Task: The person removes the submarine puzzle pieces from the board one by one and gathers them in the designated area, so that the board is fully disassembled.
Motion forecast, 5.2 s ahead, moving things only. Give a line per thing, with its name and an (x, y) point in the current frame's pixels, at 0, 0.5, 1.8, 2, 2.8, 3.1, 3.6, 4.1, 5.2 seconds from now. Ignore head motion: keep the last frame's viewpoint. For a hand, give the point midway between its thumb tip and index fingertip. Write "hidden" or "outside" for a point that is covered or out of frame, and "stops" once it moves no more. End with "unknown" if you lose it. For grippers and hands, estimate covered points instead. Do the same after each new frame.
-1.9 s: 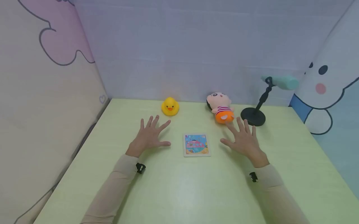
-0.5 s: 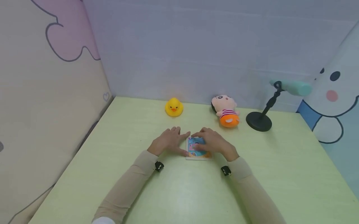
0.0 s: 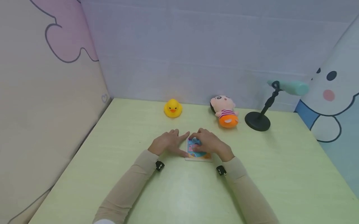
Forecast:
light blue corner puzzle piece with pink mark: (191, 141) (191, 141) (190, 141) (190, 141) (209, 136) (214, 136) (220, 139) (221, 142) (222, 144)
right hand: (190, 145) (190, 145) (189, 143) (189, 141) (209, 133) (215, 133) (221, 136) (223, 140) (215, 138)

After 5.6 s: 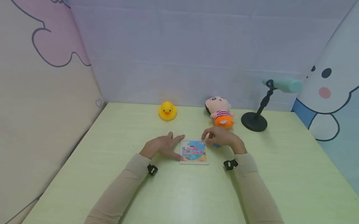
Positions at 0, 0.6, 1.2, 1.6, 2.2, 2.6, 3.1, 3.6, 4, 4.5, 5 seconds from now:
blue edge puzzle piece: (194, 144) (194, 144) (193, 144) (195, 144) (194, 144) (194, 143) (193, 143) (201, 140) (207, 138) (215, 138) (218, 140)
right hand: (203, 142) (192, 146) (189, 147) (190, 148) (189, 147) (189, 146) (192, 140) (201, 139) (207, 136) (214, 136) (219, 137)

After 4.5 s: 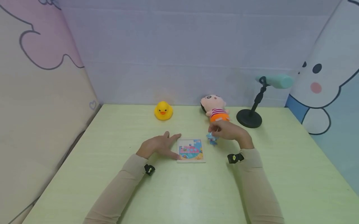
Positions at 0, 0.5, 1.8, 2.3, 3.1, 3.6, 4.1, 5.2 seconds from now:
blue edge puzzle piece: (211, 136) (214, 138) (224, 142) stops
right hand: (210, 134) (214, 135) (223, 140) (224, 140) (218, 137) (208, 140) (200, 143) (197, 144)

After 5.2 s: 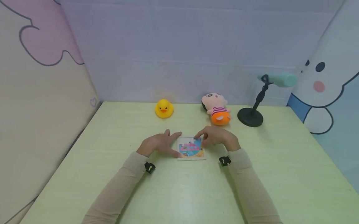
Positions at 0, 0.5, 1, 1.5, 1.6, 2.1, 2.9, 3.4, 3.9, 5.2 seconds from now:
light blue corner puzzle piece: (198, 142) (197, 141) (198, 141) (198, 141) (198, 141) (198, 140) (197, 141) (203, 140) (214, 138) (237, 142)
right hand: (198, 143) (196, 142) (196, 143) (197, 143) (196, 143) (196, 142) (196, 139) (202, 137) (213, 135) (234, 138)

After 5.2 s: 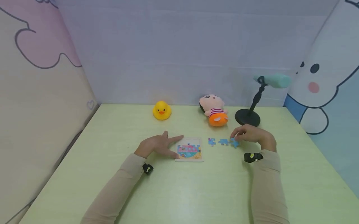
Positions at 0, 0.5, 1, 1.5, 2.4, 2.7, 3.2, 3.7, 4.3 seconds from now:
right hand: (232, 139) (232, 139) (233, 139) (230, 137) (215, 137) (209, 136) (199, 138) (189, 144) (181, 151)

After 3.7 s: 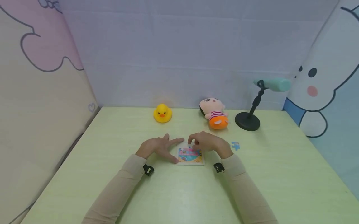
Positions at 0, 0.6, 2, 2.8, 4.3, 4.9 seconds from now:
pink and blue puzzle piece: (182, 152) (182, 152) (192, 149) (208, 149) (213, 154) (214, 154)
right hand: (190, 147) (182, 153) (193, 147) (209, 146) (215, 151) (212, 150)

